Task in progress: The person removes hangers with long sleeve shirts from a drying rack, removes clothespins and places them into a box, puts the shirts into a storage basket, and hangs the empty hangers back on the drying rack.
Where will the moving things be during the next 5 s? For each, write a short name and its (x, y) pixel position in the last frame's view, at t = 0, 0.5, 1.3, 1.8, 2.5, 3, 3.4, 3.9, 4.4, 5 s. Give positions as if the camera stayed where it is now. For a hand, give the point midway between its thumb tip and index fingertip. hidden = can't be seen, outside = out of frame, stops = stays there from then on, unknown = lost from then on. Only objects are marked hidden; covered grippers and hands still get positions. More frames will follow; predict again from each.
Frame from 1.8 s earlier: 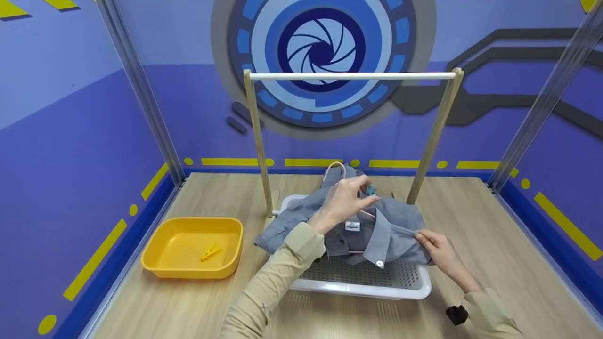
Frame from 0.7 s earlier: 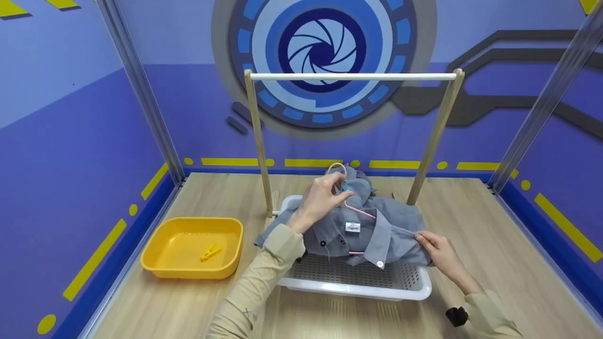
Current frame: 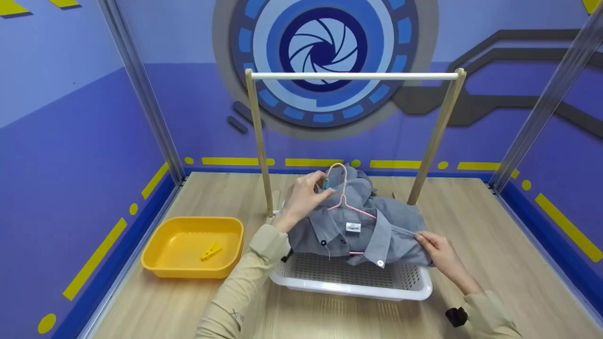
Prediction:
teal clothespin: (326, 185) (316, 185) (296, 187) (275, 191) (236, 204) (223, 218) (217, 224) (217, 241) (214, 260) (219, 264)
left hand: (335, 189) (326, 190) (307, 190) (285, 195) (248, 208) (234, 221) (229, 228) (228, 244) (226, 254) (226, 257)

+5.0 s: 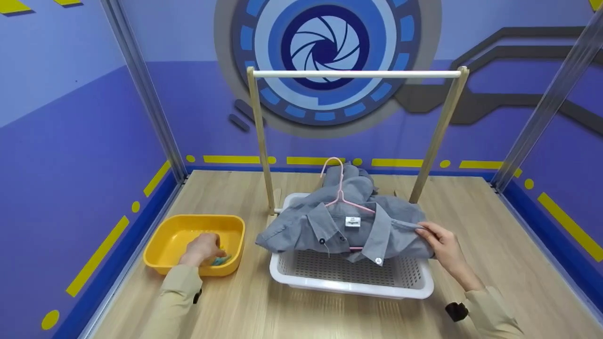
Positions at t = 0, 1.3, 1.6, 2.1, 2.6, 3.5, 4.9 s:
pink wire hanger: (342, 213) (341, 213) (342, 212) (341, 212) (341, 208) (336, 201) (325, 194)
left hand: (227, 255) (280, 219) (301, 217) (312, 224) (320, 216) (319, 204) (307, 196)

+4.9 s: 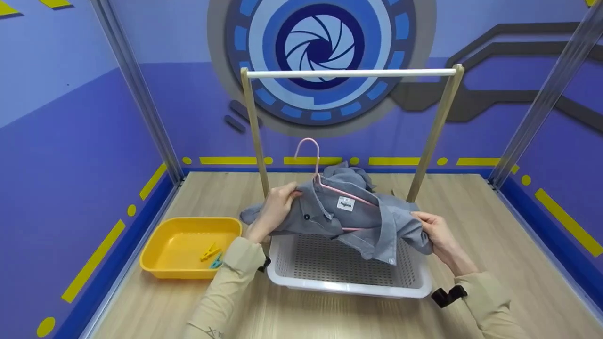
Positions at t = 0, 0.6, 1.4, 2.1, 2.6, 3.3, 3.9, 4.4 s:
left hand: (304, 197) (306, 194) (314, 191) (312, 195) (312, 198) (315, 199) (320, 197) (320, 189)
right hand: (412, 221) (427, 206) (408, 201) (392, 206) (396, 203) (408, 201) (418, 205) (420, 208)

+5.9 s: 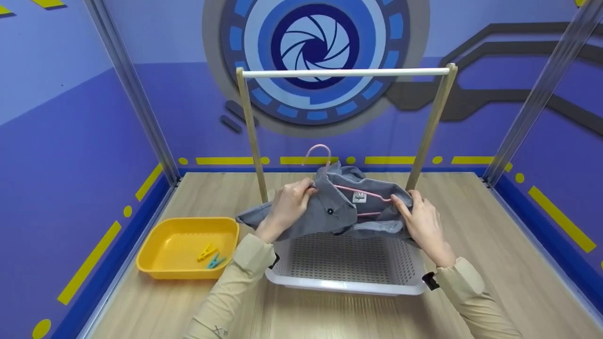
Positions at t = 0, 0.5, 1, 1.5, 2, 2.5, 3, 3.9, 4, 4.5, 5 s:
pink wire hanger: (332, 190) (332, 191) (329, 189) (323, 186) (319, 185) (318, 183) (317, 184) (322, 190) stops
left hand: (319, 194) (319, 193) (319, 189) (314, 184) (309, 182) (311, 181) (310, 183) (313, 187) stops
right hand: (403, 199) (406, 202) (411, 206) (414, 212) (412, 209) (409, 204) (402, 206) (376, 237) (379, 238) (398, 220) (420, 195)

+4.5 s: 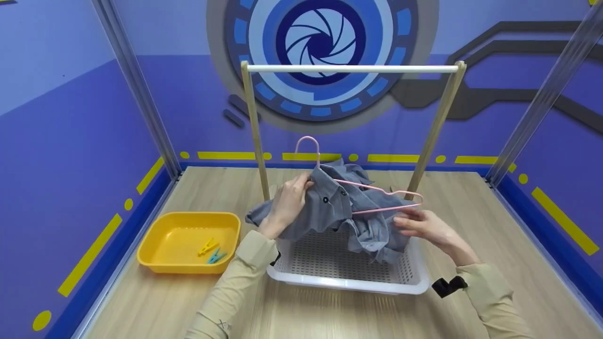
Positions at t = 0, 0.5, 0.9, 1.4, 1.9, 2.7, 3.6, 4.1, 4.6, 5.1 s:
pink wire hanger: (324, 187) (326, 189) (328, 191) (331, 193) (335, 194) (337, 197) (341, 200) (351, 201) (366, 199) (385, 199)
left hand: (314, 186) (316, 187) (317, 189) (320, 191) (322, 194) (323, 196) (326, 196) (325, 193) (319, 190) (309, 187)
right hand: (400, 219) (424, 194) (408, 189) (383, 194) (368, 200) (362, 206) (374, 208) (386, 206) (402, 203) (419, 202)

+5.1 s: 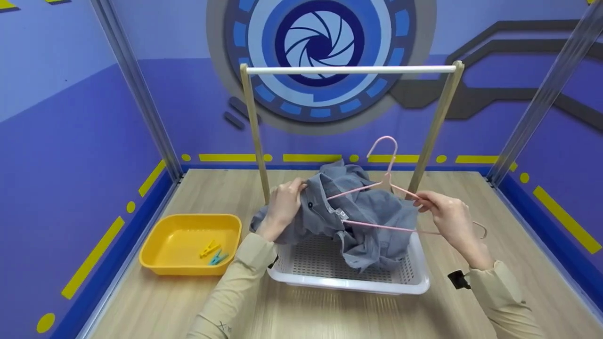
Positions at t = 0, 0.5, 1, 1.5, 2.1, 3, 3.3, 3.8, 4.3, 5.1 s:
pink wire hanger: (385, 199) (401, 194) (412, 186) (417, 178) (416, 175) (410, 176) stops
left hand: (309, 188) (300, 186) (301, 189) (313, 191) (334, 199) (353, 228) (357, 231) (361, 243) (363, 239) (331, 180)
right hand: (419, 202) (436, 198) (445, 193) (448, 192) (444, 190) (438, 190) stops

